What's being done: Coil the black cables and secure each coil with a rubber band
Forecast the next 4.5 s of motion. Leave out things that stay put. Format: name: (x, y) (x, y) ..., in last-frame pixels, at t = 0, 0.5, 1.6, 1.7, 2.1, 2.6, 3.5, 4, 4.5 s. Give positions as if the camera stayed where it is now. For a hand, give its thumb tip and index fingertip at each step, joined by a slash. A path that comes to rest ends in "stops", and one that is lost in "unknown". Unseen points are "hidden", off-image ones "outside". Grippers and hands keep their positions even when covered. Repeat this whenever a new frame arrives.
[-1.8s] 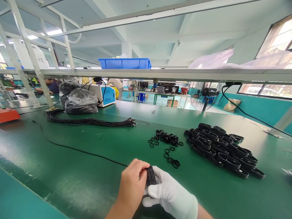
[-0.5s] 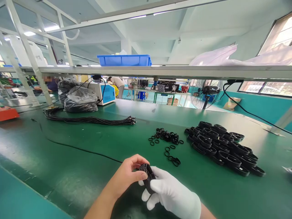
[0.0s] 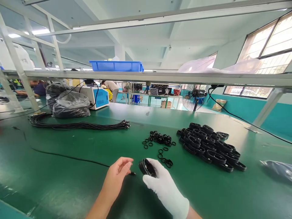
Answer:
black cable: (147, 168) (139, 186) (145, 178) (145, 177) (142, 182) (144, 185) (146, 175) (212, 146) hidden
black cable: (68, 158) (68, 158) (68, 158) (68, 158) (68, 158) (68, 158) (68, 158) (105, 164) (136, 169)
left hand: (132, 161)/(134, 161) (137, 173)/(141, 171) (139, 179)/(140, 181) (137, 174)/(139, 175) (140, 174)/(142, 172) (133, 163)/(135, 166) (121, 164)/(125, 160) unknown
right hand: (146, 179)/(144, 163) (143, 176)/(133, 182) (143, 192)/(139, 178) (144, 191)/(139, 177) (141, 206)/(137, 181) (153, 195)/(143, 172) (155, 184)/(146, 158) (210, 140)/(214, 138) (211, 134)/(210, 131)

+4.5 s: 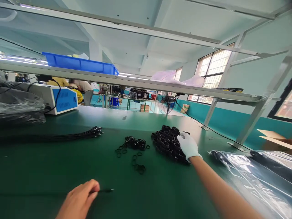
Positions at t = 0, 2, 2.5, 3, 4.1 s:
black cable: (100, 191) outside outside (126, 203) outside
left hand: (100, 195)/(100, 202) (107, 196)/(110, 209) (119, 203)/(117, 206) outside outside
right hand: (177, 136)/(177, 134) (136, 181)/(128, 181) outside (124, 188)/(116, 185) outside

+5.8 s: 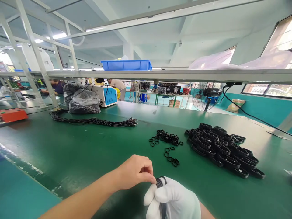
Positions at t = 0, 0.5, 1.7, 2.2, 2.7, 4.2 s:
black cable: (162, 195) (166, 190) hidden hidden (158, 194) (153, 190)
left hand: (157, 183)/(150, 181) (160, 183)/(159, 180) unknown
right hand: (159, 196)/(146, 203) (167, 203)/(155, 207) unknown

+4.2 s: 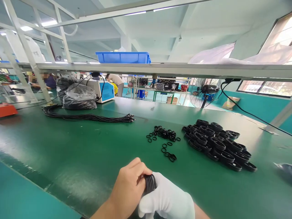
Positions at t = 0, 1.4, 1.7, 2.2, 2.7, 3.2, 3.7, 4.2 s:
black cable: (150, 186) (157, 178) (158, 178) (179, 180) (202, 161) (226, 166) (188, 164) (174, 163)
left hand: (141, 175)/(151, 179) (155, 194)/(154, 196) (142, 167)/(149, 163) (159, 160)/(167, 156) (175, 138)/(173, 138) (185, 135)/(184, 134) (160, 152)/(161, 157) (150, 152)/(156, 151)
right hand: (140, 214)/(140, 206) (148, 178)/(154, 184) (147, 185)/(145, 177) (174, 185)/(163, 181) (199, 156)/(187, 153) (238, 165)/(203, 154) (177, 157)/(176, 153) (167, 156)/(166, 153)

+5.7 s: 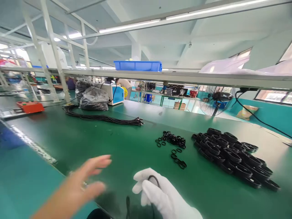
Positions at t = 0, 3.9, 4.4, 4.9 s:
black cable: (153, 189) (164, 177) (159, 191) (159, 183)
right hand: (146, 181)/(138, 183) (167, 162)/(159, 158) (163, 199)/(148, 191) (158, 167)/(149, 162)

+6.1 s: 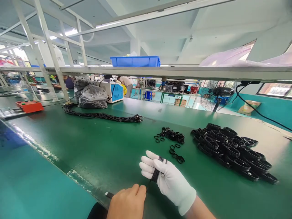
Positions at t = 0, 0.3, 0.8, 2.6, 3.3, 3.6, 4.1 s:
black cable: (156, 173) (150, 189) (152, 188) (168, 196) (156, 186) (155, 175) (154, 180)
left hand: (137, 198)/(141, 201) (142, 187)/(141, 184) (142, 170)/(146, 174) (162, 193)/(169, 186) (152, 174)/(159, 183) (148, 171)/(156, 175) (153, 172)/(151, 169)
right hand: (156, 159)/(149, 153) (145, 183)/(140, 186) (145, 180)/(136, 185) unknown

